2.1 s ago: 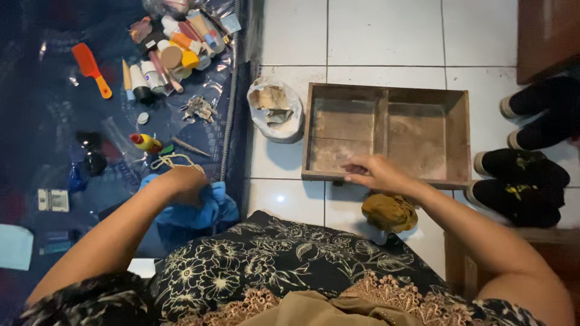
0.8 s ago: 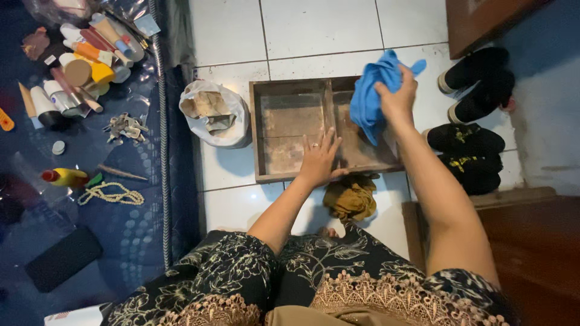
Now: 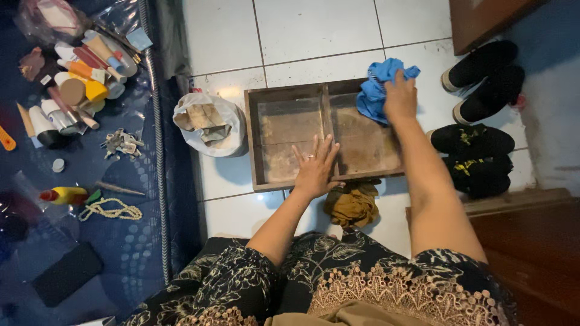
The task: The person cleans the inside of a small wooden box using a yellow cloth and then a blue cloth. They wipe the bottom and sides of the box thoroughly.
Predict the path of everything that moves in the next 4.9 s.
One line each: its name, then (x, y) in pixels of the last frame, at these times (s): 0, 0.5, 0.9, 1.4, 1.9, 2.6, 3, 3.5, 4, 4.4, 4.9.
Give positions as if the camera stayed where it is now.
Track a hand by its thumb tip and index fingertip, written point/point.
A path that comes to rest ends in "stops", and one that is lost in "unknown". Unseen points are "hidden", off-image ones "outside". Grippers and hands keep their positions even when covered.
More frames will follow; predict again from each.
blue cloth: (382, 89) (374, 81) (358, 83) (391, 90) (399, 106) (408, 150) (326, 102) (330, 138) (321, 102) (288, 86) (308, 86)
left hand: (342, 187)/(337, 144) (343, 187)/(336, 143) (343, 187)/(338, 143) (345, 189)/(337, 144) (346, 189)/(338, 145) (346, 189)/(337, 144) (339, 186)/(330, 152) (339, 185)/(323, 161) (279, 135)/(263, 120) (267, 137)/(257, 121) (267, 138)/(258, 123)
right hand: (387, 97)/(385, 84) (384, 77)/(405, 46) (351, 93)/(338, 76) (414, 79)/(421, 59) (400, 108)/(403, 77) (417, 143)/(408, 124) (333, 103)/(325, 79) (338, 145)/(330, 125) (335, 107)/(321, 85) (278, 94)/(264, 85) (310, 95)/(294, 85)

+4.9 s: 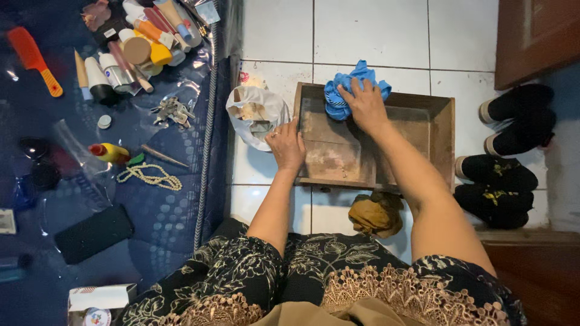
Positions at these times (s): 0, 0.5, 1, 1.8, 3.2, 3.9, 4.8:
blue cloth: (354, 91) (310, 109) (306, 151) (336, 177) (395, 136) (383, 163) (387, 135)
left hand: (301, 135)/(296, 118) (287, 119)/(279, 112) (281, 114)/(281, 116) (294, 141)/(290, 117) (377, 195)/(371, 156) stops
right hand: (353, 100)/(340, 87) (317, 115)/(302, 87) (309, 151)/(293, 140) (351, 196)/(328, 178) (395, 138)/(412, 109) (375, 177)/(378, 162) (372, 147)/(375, 134)

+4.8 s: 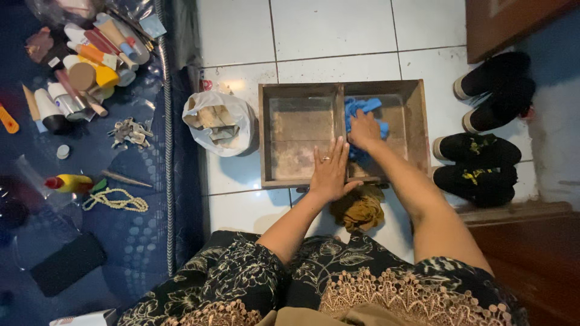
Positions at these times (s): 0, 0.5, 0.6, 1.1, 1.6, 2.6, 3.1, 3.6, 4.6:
blue cloth: (364, 122) (377, 114) (375, 98) (377, 93) (388, 103) (390, 110) (386, 128) (378, 149) (376, 122)
left hand: (361, 184)/(344, 142) (360, 183)/(351, 145) (360, 183)/(350, 149) (361, 180)/(347, 154) (361, 180)/(347, 153) (361, 181)/(349, 150) (362, 180)/(349, 152) (362, 180)/(349, 146) (363, 181)/(344, 143)
right hand: (352, 136)/(353, 123) (367, 128)/(358, 122) (362, 119)/(360, 117) (365, 111)/(365, 109) (379, 106)/(378, 106) (389, 104)/(389, 99) (389, 127)/(391, 116) (384, 149)/(388, 138) (376, 120)/(396, 94)

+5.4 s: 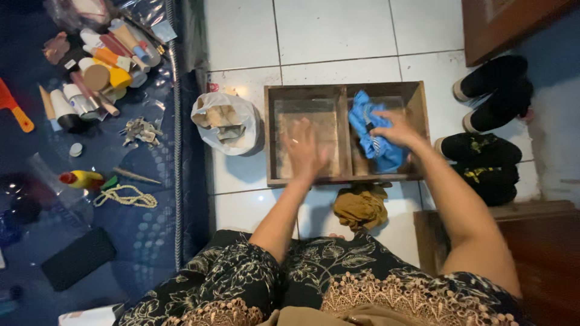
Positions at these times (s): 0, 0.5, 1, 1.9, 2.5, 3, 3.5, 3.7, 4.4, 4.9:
blue cloth: (375, 132) (306, 99) (320, 95) (341, 118) (345, 151) (348, 126) (348, 119) (349, 138) (326, 117) (318, 92)
left hand: (331, 149)/(313, 121) (275, 140)/(270, 119) (275, 143)/(269, 120) (277, 146)/(271, 121) (279, 151)/(270, 120) (277, 145)/(270, 120) stops
right hand: (371, 134)/(373, 112) (301, 121)/(292, 114) (316, 114)/(314, 108) (327, 133)/(323, 114) (337, 160)/(340, 159) (340, 128)/(331, 110) (336, 125)/(339, 124) (338, 146)/(340, 144) (324, 125)/(312, 109) (300, 104)/(294, 98)

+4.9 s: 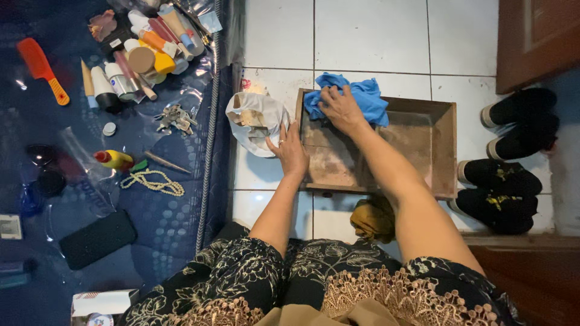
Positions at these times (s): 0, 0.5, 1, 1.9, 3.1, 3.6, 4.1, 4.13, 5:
blue cloth: (347, 100) (364, 101) (301, 108) (302, 138) (304, 148) (326, 171) (335, 174) (335, 173) (335, 127)
left hand: (298, 146)/(295, 123) (299, 145)/(294, 124) (303, 135)/(288, 122) (303, 134)/(280, 121) (303, 136)/(295, 131) (303, 137)/(294, 130) stops
right hand: (328, 109)/(322, 102) (352, 111)/(349, 108) (313, 109)/(325, 87) (299, 136)/(306, 128) (300, 147)/(297, 137) (311, 183)/(316, 170) (338, 190)/(336, 182) (340, 188)/(339, 181) (316, 151)/(317, 125)

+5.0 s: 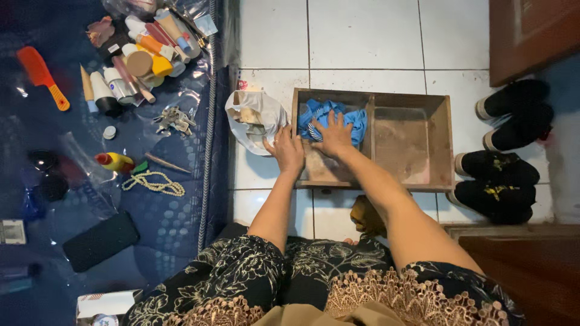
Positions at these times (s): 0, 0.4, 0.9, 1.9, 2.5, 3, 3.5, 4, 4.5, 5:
blue cloth: (332, 122) (331, 143) (314, 136) (322, 145) (319, 125) (333, 142) (317, 132) (315, 152) (339, 126) (336, 142)
right hand: (314, 147)/(314, 121) (325, 156)/(314, 151) (309, 130)/(314, 100) (315, 144)/(315, 121) (317, 130)/(303, 117) (329, 139)/(335, 118) (297, 144)/(297, 111) (312, 175)/(301, 153) (333, 138)/(333, 105) (333, 156)/(332, 127)

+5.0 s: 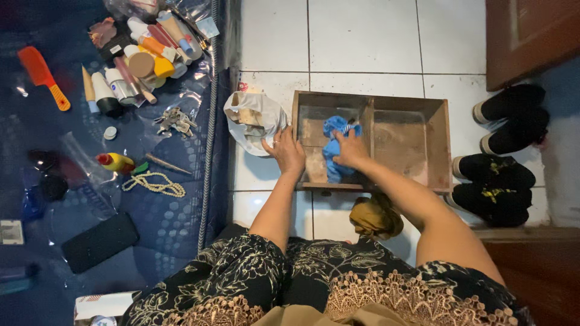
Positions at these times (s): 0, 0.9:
blue cloth: (339, 147) (321, 179)
right hand: (335, 160)/(335, 131) (315, 194)/(310, 173)

